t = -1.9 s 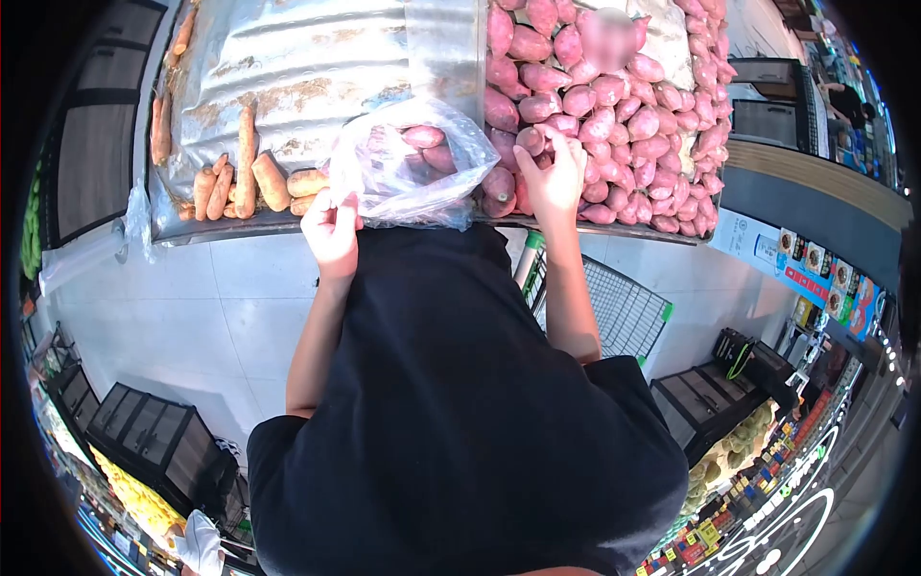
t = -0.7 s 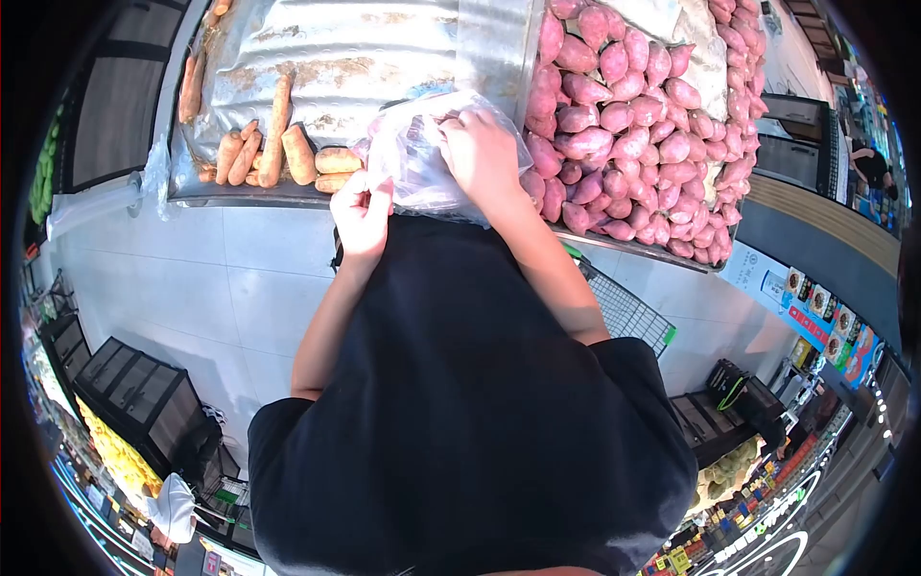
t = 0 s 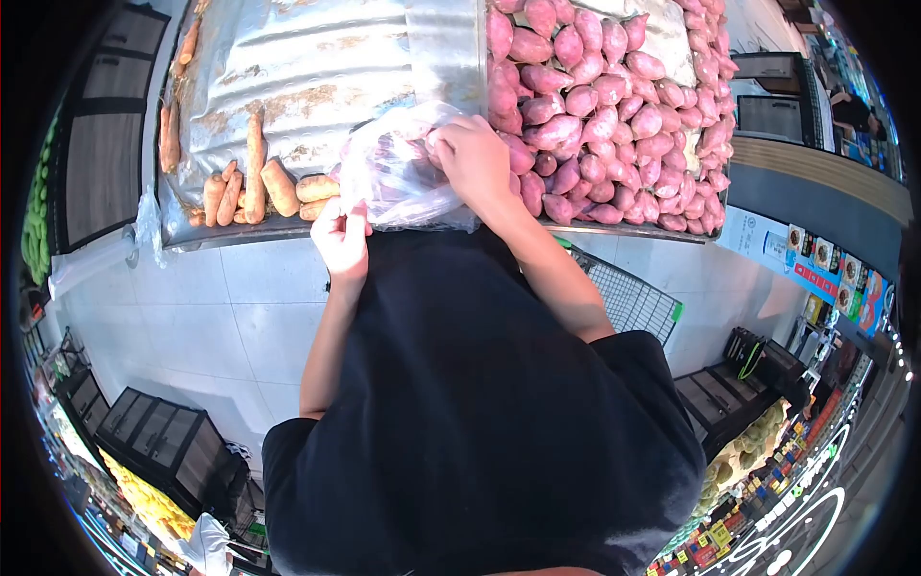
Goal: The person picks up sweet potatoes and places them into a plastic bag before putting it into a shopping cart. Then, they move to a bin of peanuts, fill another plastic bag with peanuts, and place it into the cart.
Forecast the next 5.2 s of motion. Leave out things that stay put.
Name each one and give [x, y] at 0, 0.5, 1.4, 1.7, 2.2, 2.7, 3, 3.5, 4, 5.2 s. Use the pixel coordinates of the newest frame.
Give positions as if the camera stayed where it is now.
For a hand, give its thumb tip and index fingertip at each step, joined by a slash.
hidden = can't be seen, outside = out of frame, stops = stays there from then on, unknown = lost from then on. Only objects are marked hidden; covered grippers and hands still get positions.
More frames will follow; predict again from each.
purple sweet potato: [436, 145] [580, 155] hidden hidden hidden hidden hidden hidden hidden hidden
purple sweet potato: hidden [423, 137] [438, 133] [444, 132] [533, 79] stops
left hand: [361, 201]/[364, 208] [363, 197]/[368, 202] [369, 202]/[372, 215] [362, 201]/[366, 208] [365, 200]/[370, 205] [373, 198]/[372, 209] [372, 201]/[370, 212] [370, 196]/[368, 213] [371, 198]/[367, 216] [401, 217]/[400, 227]
right hand: [438, 144]/[438, 143] [593, 158]/[595, 151] [406, 139]/[416, 136] [445, 150]/[450, 137] [525, 80]/[557, 62] [370, 165]/[370, 151] [375, 162]/[375, 150] [565, 104]/[594, 95] [561, 102]/[580, 79] [446, 189]/[449, 168]

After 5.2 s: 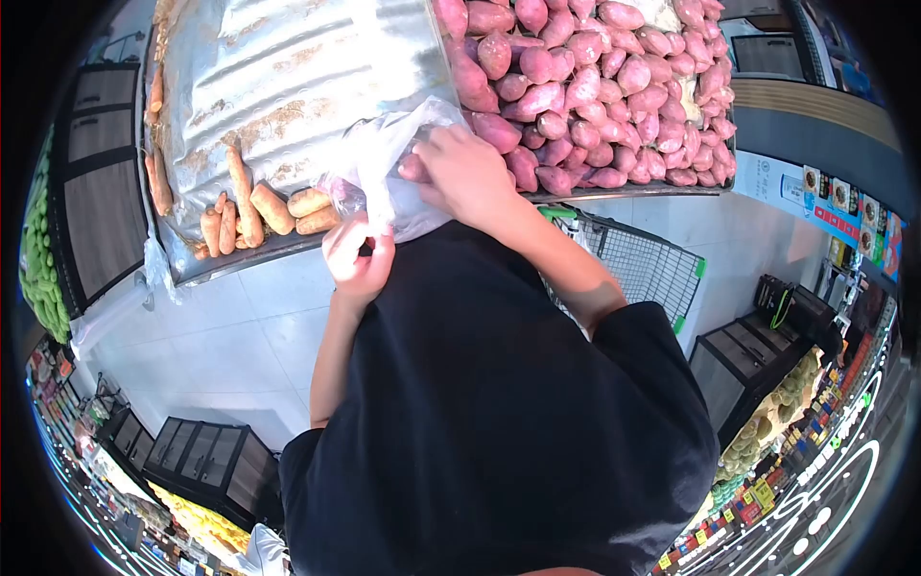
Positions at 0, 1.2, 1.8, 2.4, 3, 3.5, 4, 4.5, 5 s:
clear plastic bag: [391, 166] [401, 171] [409, 175] [394, 179] [398, 176] [370, 185] [383, 191] [402, 199] [389, 218]
purple sweet potato: [413, 167] [533, 150] [533, 150] [533, 150] hidden hidden hidden hidden hidden
purple sweet potato: hidden hidden hidden hidden [433, 183] [652, 118] [637, 130] [624, 126] hidden
left hand: [384, 222]/[384, 232] [407, 234]/[403, 241] [398, 227]/[394, 238] [413, 232]/[406, 246] [384, 229]/[378, 244] [359, 252]/[358, 262] [365, 261]/[365, 272] [386, 279]/[386, 288] [360, 303]/[362, 313]
right hand: [428, 183]/[427, 160] [447, 197]/[448, 177] [535, 122]/[521, 94] [439, 179]/[434, 175] [457, 168]/[465, 166] [632, 109]/[641, 104] [629, 119]/[625, 116] [610, 117]/[615, 112] [611, 152]/[623, 147]

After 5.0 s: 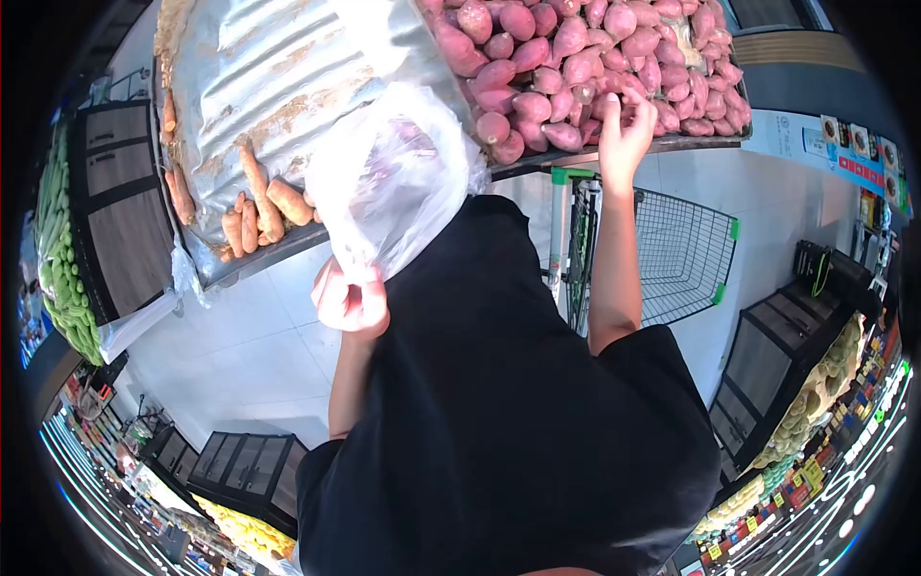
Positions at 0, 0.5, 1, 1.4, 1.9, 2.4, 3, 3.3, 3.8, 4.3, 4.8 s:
clear plastic bag: [391, 180] [389, 247] [425, 271] [557, 290] [567, 290] [549, 280] [656, 258] [630, 244] [636, 233] stops
clear plastic bag of sweet potatoes: [473, 166] [473, 166] [473, 166] [473, 166] [473, 166] [473, 166] [473, 166] [473, 166] [473, 166] [390, 165] [323, 162]
left hand: [366, 264]/[369, 275] [320, 338]/[328, 286] [338, 303]/[333, 285] [453, 309]/[446, 305] [525, 271]/[515, 274] [504, 275]/[524, 262] [433, 267]/[432, 265] [279, 528]/[278, 526] [220, 475]/[217, 474] [201, 468]/[194, 465] [190, 460]/[177, 452]
right hand: [612, 97]/[623, 90] [444, 260]/[449, 218] [476, 311]/[467, 295] [598, 345]/[603, 330] [594, 342]/[599, 328] [575, 341]/[574, 324] [664, 310]/[663, 304] [617, 287]/[633, 290] [637, 249]/[654, 240] [474, 184]/[487, 178] [399, 156]/[402, 154]

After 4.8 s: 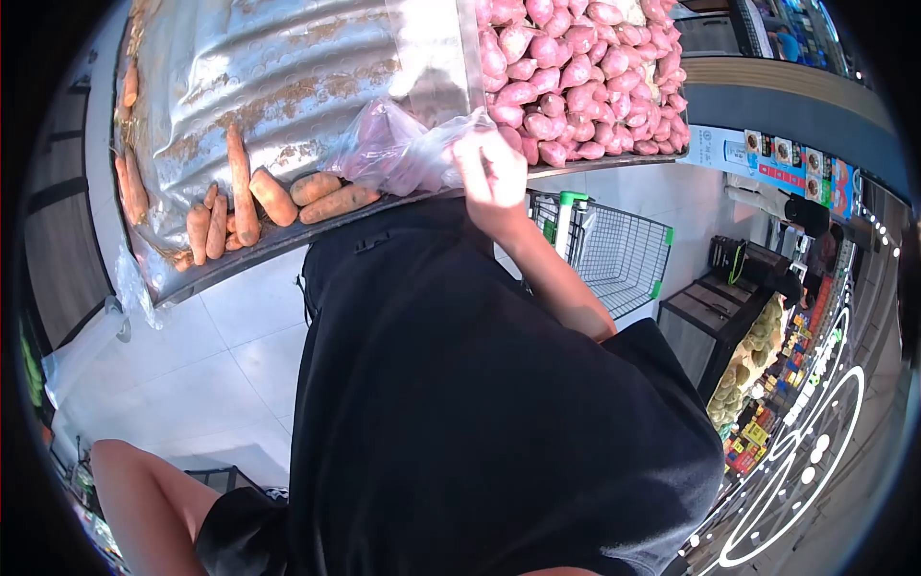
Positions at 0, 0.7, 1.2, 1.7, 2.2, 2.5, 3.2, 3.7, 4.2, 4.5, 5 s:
clear plastic bag of sweet potatoes: [403, 148] [397, 150] [391, 168] [399, 163] [395, 166] [395, 173] [413, 176] [385, 146] [405, 144] [405, 149] [393, 150]
purple sweet potato: hidden hidden hidden hidden hidden hidden hidden hidden [403, 121] [390, 131] [600, 153]
left hand: [179, 522]/[161, 515] [371, 197]/[355, 181] [323, 184]/[333, 188] [353, 196]/[345, 179] [322, 165]/[345, 164] [329, 171]/[341, 170] [372, 144]/[373, 150] [335, 100]/[344, 104] [345, 114]/[347, 119] [345, 120]/[347, 125] [338, 147]/[325, 131]
right hand: [457, 157]/[459, 155] [372, 257]/[384, 251] [413, 185]/[456, 168] [459, 154]/[458, 143] [452, 148]/[434, 150] [468, 137]/[465, 137] [473, 165]/[446, 150] [407, 157]/[393, 144] [375, 165]/[372, 156] [376, 170]/[375, 154] [587, 162]/[612, 157]

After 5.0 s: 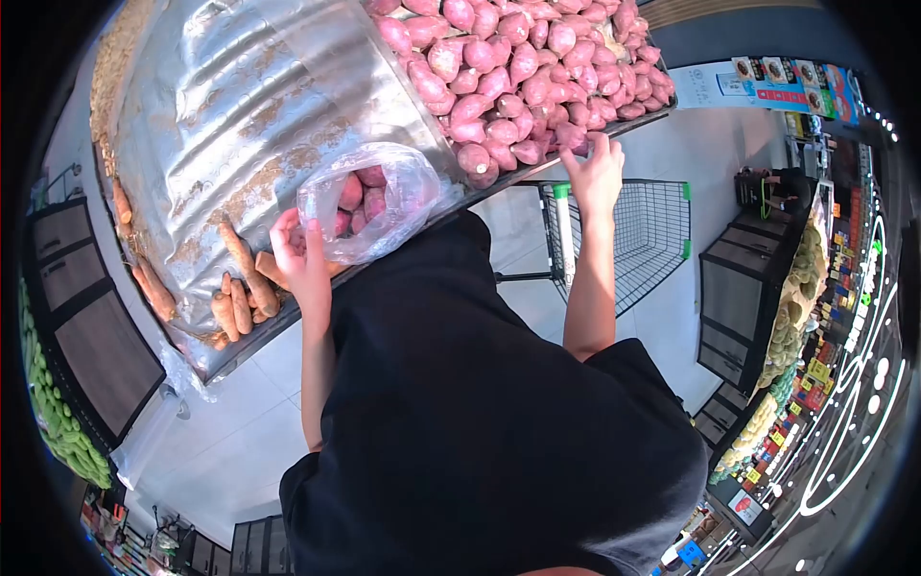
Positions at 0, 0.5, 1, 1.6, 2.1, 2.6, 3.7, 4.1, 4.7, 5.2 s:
clear plastic bag of sweet potatoes: [368, 202] [372, 201] [375, 199] [376, 209] [382, 204] [385, 207] [370, 205] [377, 204] [394, 198] [396, 194]
purple sweet potato: hidden hidden hidden [376, 205] [379, 203] [453, 176] hidden hidden hidden hidden
purple sweet potato: hidden hidden hidden hidden hidden hidden [365, 191] [378, 188] [609, 133] [608, 126]
left hand: [313, 221]/[298, 209] [315, 230]/[301, 221] [338, 235]/[334, 237] [347, 239]/[343, 241] [344, 238]/[340, 240] [348, 236]/[345, 237] [337, 230]/[331, 224] [343, 238]/[337, 232] [352, 227]/[347, 224] [346, 222]/[343, 216]
right hand: [563, 152]/[587, 138] [562, 139]/[567, 126] [377, 223]/[375, 207] [383, 231]/[390, 186] [382, 222]/[395, 186] [449, 197]/[468, 173] [390, 211]/[390, 201] [376, 202]/[382, 179] [619, 132]/[612, 142] [603, 124]/[607, 127]

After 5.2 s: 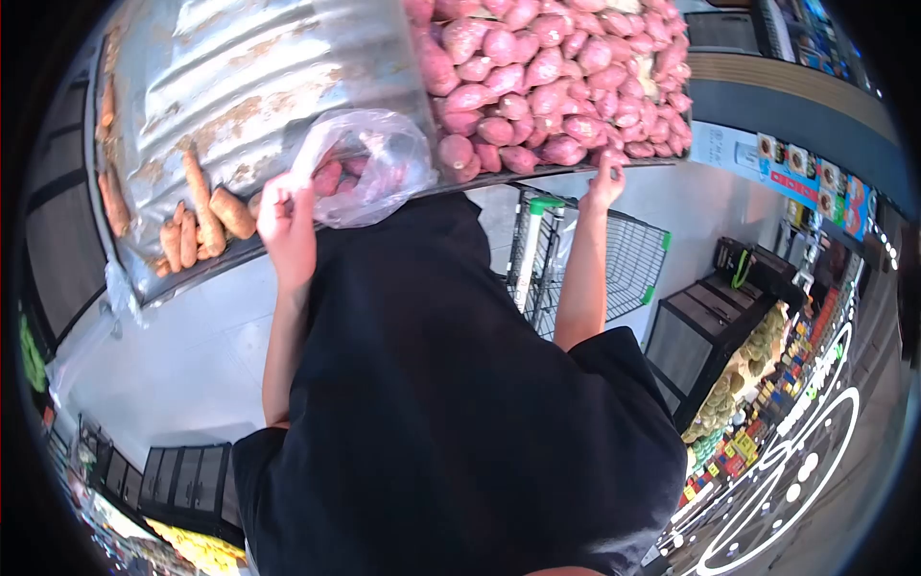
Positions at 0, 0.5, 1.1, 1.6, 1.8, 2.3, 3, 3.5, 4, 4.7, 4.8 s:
clear plastic bag of sweet potatoes: [364, 167] [356, 164] [347, 168] [359, 164] [375, 160] [392, 151] [387, 159] [370, 162] [388, 158] [392, 166] [398, 166]
purple sweet potato: [610, 157] [634, 164] hidden hidden hidden hidden hidden hidden hidden hidden hidden
purple sweet potato: hidden hidden hidden [480, 134] [651, 140] [620, 130] hidden hidden hidden hidden hidden
purple sweet potato: hidden hidden hidden hidden hidden hidden [314, 181] [427, 148] [617, 114] hidden hidden
left hand: [305, 184]/[303, 176] [300, 183]/[298, 177] [286, 196]/[283, 191] [299, 185]/[295, 179] [316, 174]/[316, 170] [331, 169]/[331, 165] [335, 184]/[329, 177] [315, 187]/[316, 184] [329, 176]/[330, 172] [339, 190]/[335, 187] [342, 190]/[340, 191]
right hand: [606, 153]/[609, 157] [636, 155]/[642, 166] [316, 177]/[312, 163] [471, 146]/[486, 135] [650, 133]/[642, 141] [606, 127]/[628, 117] [316, 186]/[319, 184] [443, 167]/[447, 146] [604, 110]/[608, 120] [326, 174]/[330, 163] [366, 122]/[349, 116]

